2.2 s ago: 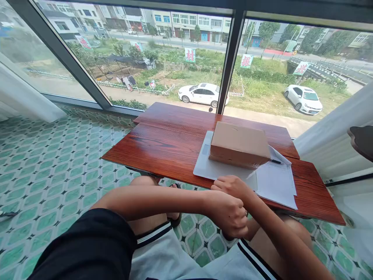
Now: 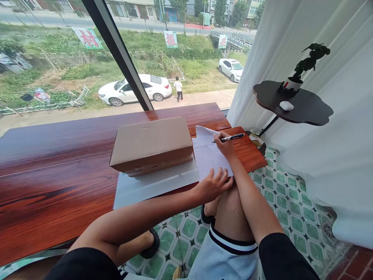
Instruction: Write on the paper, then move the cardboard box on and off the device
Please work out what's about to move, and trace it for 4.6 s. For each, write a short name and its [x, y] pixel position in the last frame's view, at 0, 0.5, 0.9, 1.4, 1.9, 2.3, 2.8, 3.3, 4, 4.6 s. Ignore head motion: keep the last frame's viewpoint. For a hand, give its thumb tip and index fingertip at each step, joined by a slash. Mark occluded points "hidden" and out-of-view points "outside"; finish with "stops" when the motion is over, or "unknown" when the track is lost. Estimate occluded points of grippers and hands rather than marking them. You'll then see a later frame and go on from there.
black pen: [231, 138] [225, 139] [223, 139] [222, 138] [223, 138] [223, 137] [223, 138] [220, 138] [211, 148] [208, 149]
left hand: [223, 186]/[231, 177] [224, 185]/[230, 176] [224, 185]/[230, 176] [223, 185]/[231, 176] [223, 185]/[230, 177] [223, 184]/[230, 176] [223, 185]/[230, 177] [223, 186]/[229, 177] [221, 187]/[228, 177] [198, 207]/[209, 201]
right hand: [214, 135]/[220, 142] [208, 139]/[215, 145] [208, 138]/[213, 145] [209, 139]/[214, 146] [209, 139]/[214, 145] [210, 139]/[214, 146] [210, 139]/[215, 146] [210, 139]/[215, 146] [207, 139]/[204, 135] [210, 140]/[202, 137]

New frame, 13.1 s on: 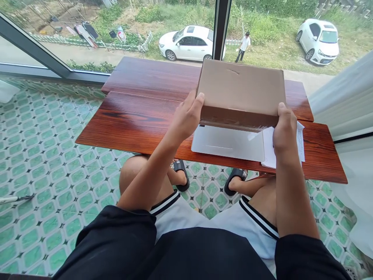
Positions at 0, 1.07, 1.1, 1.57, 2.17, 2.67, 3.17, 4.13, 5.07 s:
brown cardboard box: [241, 95] [161, 90] [161, 90] [160, 96] [161, 97] [162, 95] [162, 96] [158, 72] [243, 80]
right hand: [284, 103]/[266, 107] [179, 97]/[185, 93] [179, 97]/[185, 93] [177, 100]/[183, 95] [194, 89]/[208, 82] [181, 96]/[193, 89] [183, 99]/[187, 91] [194, 82]/[197, 70] [285, 103]/[272, 94]

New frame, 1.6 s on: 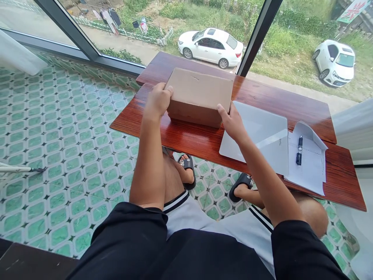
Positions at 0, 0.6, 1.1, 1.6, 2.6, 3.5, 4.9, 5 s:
brown cardboard box: [198, 96] [197, 97] [198, 96] [199, 96] [212, 77] [292, 97] [281, 124] [280, 124]
right hand: [218, 104]/[220, 99] [234, 96]/[243, 90] [222, 100]/[228, 95] [221, 103]/[223, 96] [248, 92]/[245, 80] [330, 125]/[311, 113] [320, 137]/[299, 135] [318, 137]/[301, 134]

